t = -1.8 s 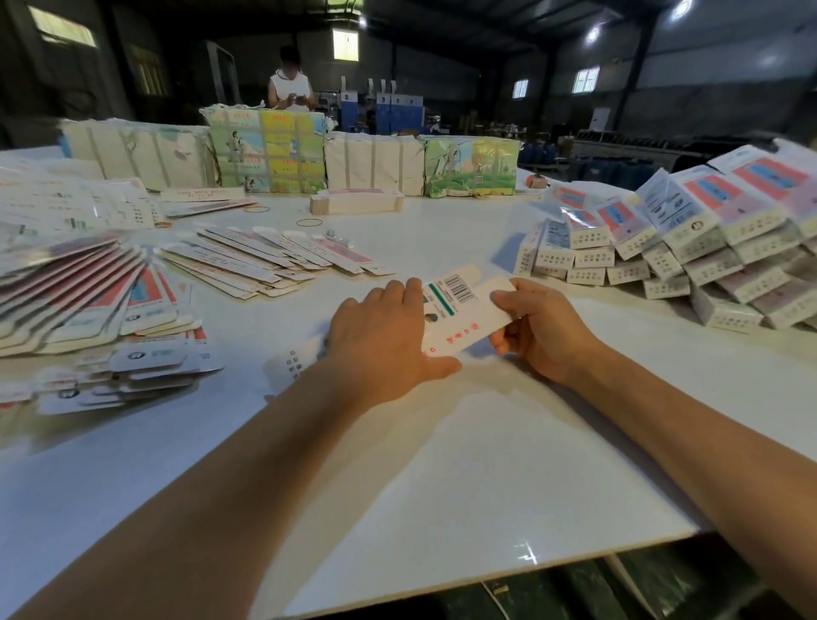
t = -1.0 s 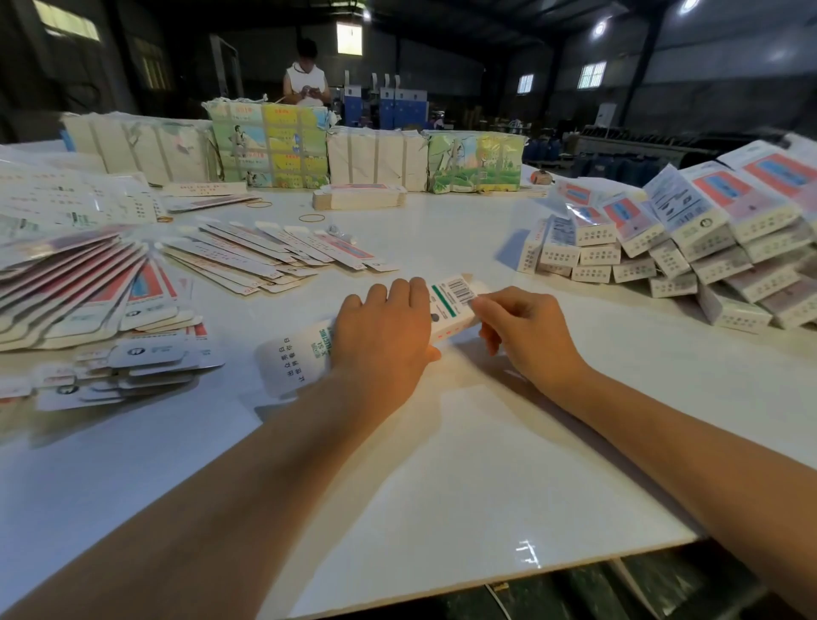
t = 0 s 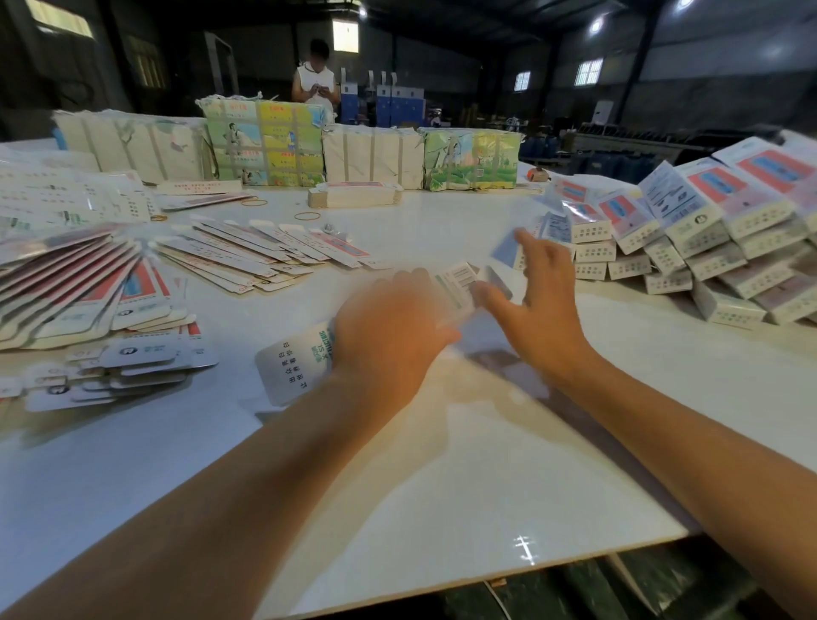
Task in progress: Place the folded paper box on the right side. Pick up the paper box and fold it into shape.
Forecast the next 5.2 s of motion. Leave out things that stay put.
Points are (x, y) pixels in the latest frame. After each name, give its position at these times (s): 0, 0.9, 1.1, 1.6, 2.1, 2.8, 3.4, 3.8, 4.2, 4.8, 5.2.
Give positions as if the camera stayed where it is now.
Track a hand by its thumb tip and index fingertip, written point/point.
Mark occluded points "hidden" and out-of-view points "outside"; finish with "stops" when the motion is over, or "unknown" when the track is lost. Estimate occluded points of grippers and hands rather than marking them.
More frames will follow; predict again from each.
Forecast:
white and pink paper box: (380, 322) (369, 326) (369, 326) (368, 331) (360, 328) (382, 323) outside outside hidden hidden hidden
white and pink paper box: hidden hidden hidden hidden hidden hidden hidden hidden hidden (10, 239) (42, 244)
left hand: (457, 317)/(420, 257) (467, 329)/(420, 269) (464, 330)/(422, 272) (436, 328)/(424, 273) (454, 303)/(416, 240) (447, 347)/(411, 300) (476, 342)/(463, 341) (458, 368)/(462, 367) (458, 351)/(454, 332) (252, 230)/(249, 229) (86, 250)/(19, 256)
right hand: (473, 280)/(507, 234) (476, 292)/(449, 287) (476, 297)/(448, 285) (446, 323)/(443, 275) (457, 304)/(435, 283) (453, 341)/(445, 273) outside (802, 124)/outside (450, 320)/(447, 333) (453, 315)/(446, 337) (454, 324)/(448, 330)

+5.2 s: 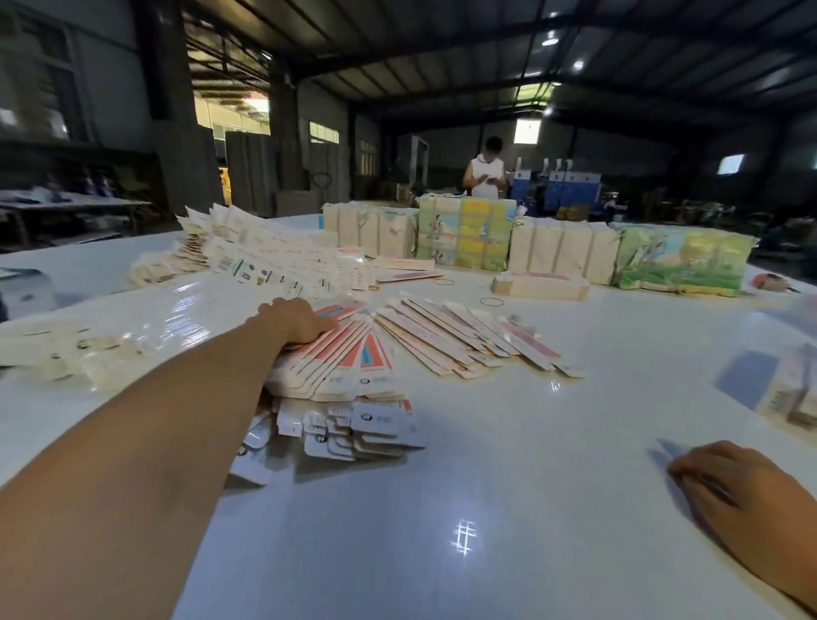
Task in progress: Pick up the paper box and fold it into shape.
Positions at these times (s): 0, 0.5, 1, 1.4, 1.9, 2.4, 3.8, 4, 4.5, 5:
white and pink paper box: (322, 314) (500, 300) (671, 481) (656, 450) (660, 461) (655, 479) (669, 476) (670, 475) (662, 477) (659, 468)
left hand: (341, 320)/(300, 316) (511, 321)/(475, 281) (650, 504)/(624, 428) (670, 467)/(622, 395) (686, 488)/(629, 406) (701, 511)/(656, 413) (721, 513)/(639, 429) (702, 518)/(632, 437) (696, 514)/(630, 439) (703, 487)/(648, 395)
right hand: (682, 479)/(673, 484) (685, 477)/(687, 498) (762, 445)/(762, 457) (774, 427)/(739, 440) (770, 435)/(763, 410) (761, 463)/(754, 475) (779, 453)/(755, 450) (794, 460)/(750, 469) (775, 444)/(741, 439) (748, 442)/(717, 428)

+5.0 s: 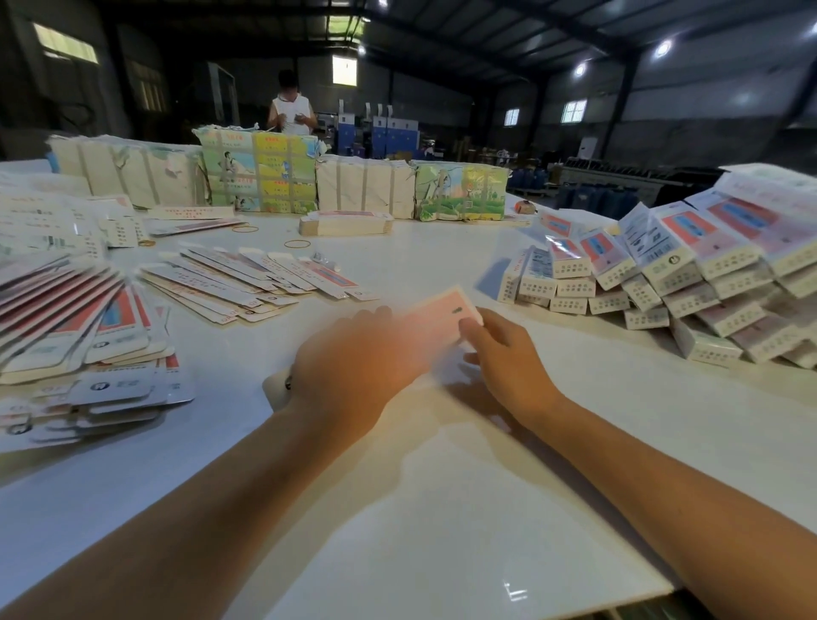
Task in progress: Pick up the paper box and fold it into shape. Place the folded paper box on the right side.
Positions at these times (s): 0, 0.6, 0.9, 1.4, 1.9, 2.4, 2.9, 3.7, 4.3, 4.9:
white and pink paper box: (380, 349) (369, 359) (556, 151) outside hidden hidden hidden hidden hidden hidden
white and pink paper box: hidden hidden hidden hidden hidden outside outside (300, 271) (394, 355) (378, 353)
left hand: (431, 358)/(393, 295) (402, 374)/(376, 330) (430, 363)/(416, 333) (448, 363)/(429, 358) (423, 376)/(426, 359) (397, 352)/(393, 363) (26, 248)/outside (359, 305)/(340, 252) (403, 380)/(397, 329) (389, 320)/(388, 283)
right hand: (464, 317)/(445, 311) (446, 364)/(442, 305) (588, 207)/(621, 187) outside (518, 234)/(499, 234) (440, 361)/(421, 373) (429, 352)/(417, 347) (448, 352)/(440, 360) (471, 331)/(462, 322) (458, 325)/(460, 342)

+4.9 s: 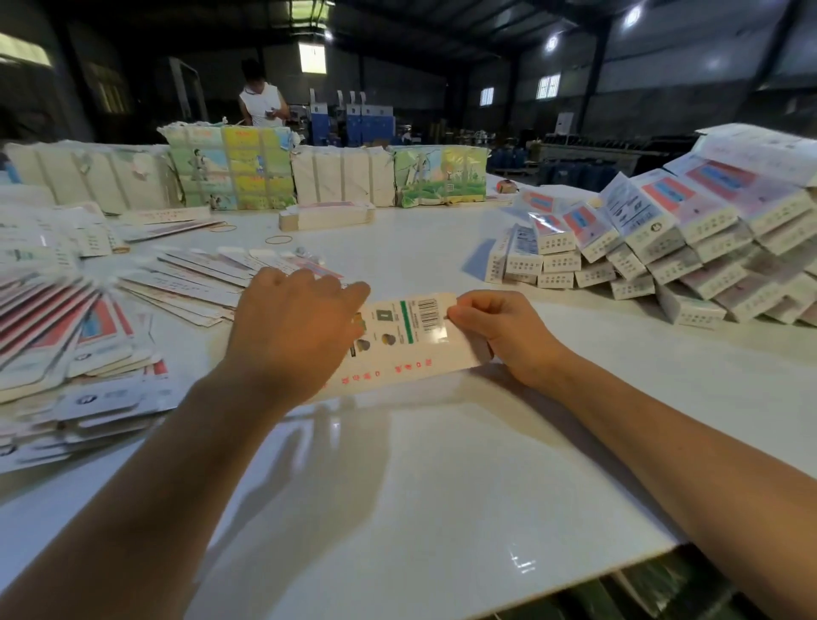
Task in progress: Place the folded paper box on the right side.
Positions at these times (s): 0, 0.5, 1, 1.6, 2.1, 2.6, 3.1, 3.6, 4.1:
white and pink paper box: (370, 345) (365, 352) (342, 356) (341, 354) (341, 363) (336, 365) (349, 361) (345, 354) (351, 352)
left hand: (379, 310)/(375, 272) (421, 351)/(398, 301) (412, 350)/(383, 284) (418, 358)/(381, 286) (427, 358)/(395, 299) (424, 373)/(389, 314) (424, 376)/(385, 321) (407, 375)/(378, 311) (411, 373)/(384, 309)
right hand: (450, 309)/(453, 327) (456, 321)/(451, 328) (447, 306)/(452, 297) (438, 325)/(429, 307) (441, 324)/(428, 329) (439, 326)/(424, 331) (440, 314)/(435, 326) (454, 308)/(428, 311) (450, 309)/(432, 318)

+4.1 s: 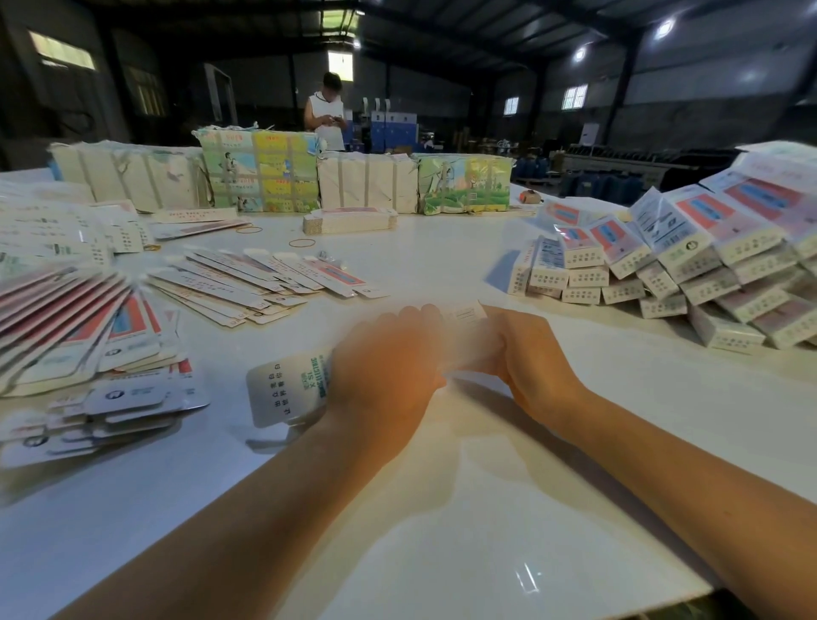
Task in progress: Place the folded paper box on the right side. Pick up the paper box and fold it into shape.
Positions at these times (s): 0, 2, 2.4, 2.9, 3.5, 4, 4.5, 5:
white and pink paper box: (377, 362) outside hidden hidden hidden hidden hidden hidden
white and pink paper box: hidden hidden hidden outside outside (334, 258) (409, 347) (433, 343)
left hand: (432, 385)/(408, 319) (463, 379)/(448, 368) (442, 378)/(447, 369) (322, 285)/(326, 296) outside (314, 268)/(322, 237) (396, 360)/(379, 342) (446, 366)/(470, 325)
right hand: (475, 322)/(457, 329) outside (461, 293)/(448, 298) (420, 365)/(421, 386) (452, 364)/(431, 368) (476, 304)/(464, 305) (471, 326)/(471, 320) (491, 296)/(494, 295)

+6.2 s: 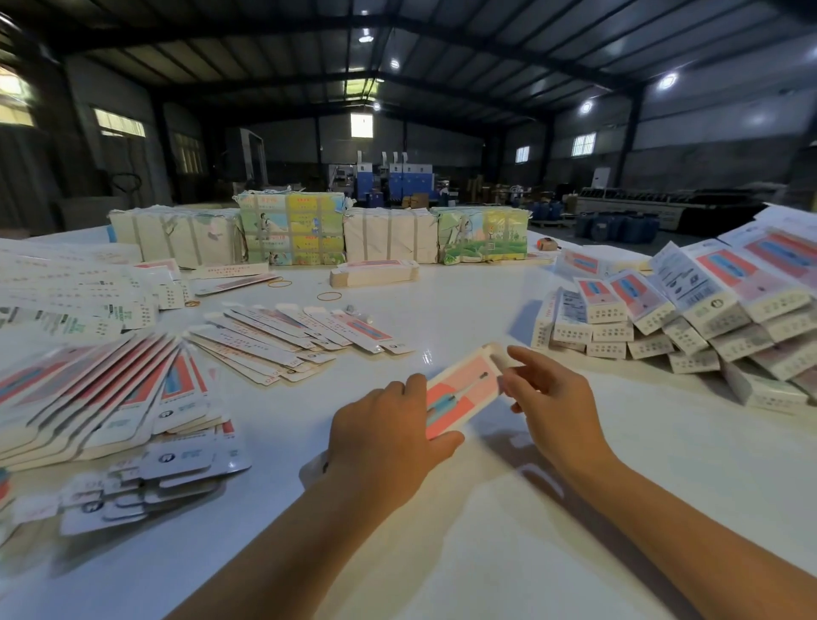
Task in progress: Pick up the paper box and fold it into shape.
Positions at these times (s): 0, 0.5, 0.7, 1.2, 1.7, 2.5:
white and pink paper box: (419, 414) (431, 431) (431, 430) (441, 422) (423, 425) (432, 429)
left hand: (464, 419)/(424, 371) (478, 443)/(443, 373) (478, 441)/(447, 376) (489, 423)/(448, 381) (476, 421)/(438, 370) (483, 429)/(449, 367)
right hand: (505, 366)/(507, 344) (501, 375)/(491, 388) (504, 377)/(498, 394) (496, 364)/(490, 369) (514, 358)/(487, 370) (511, 363)/(497, 380)

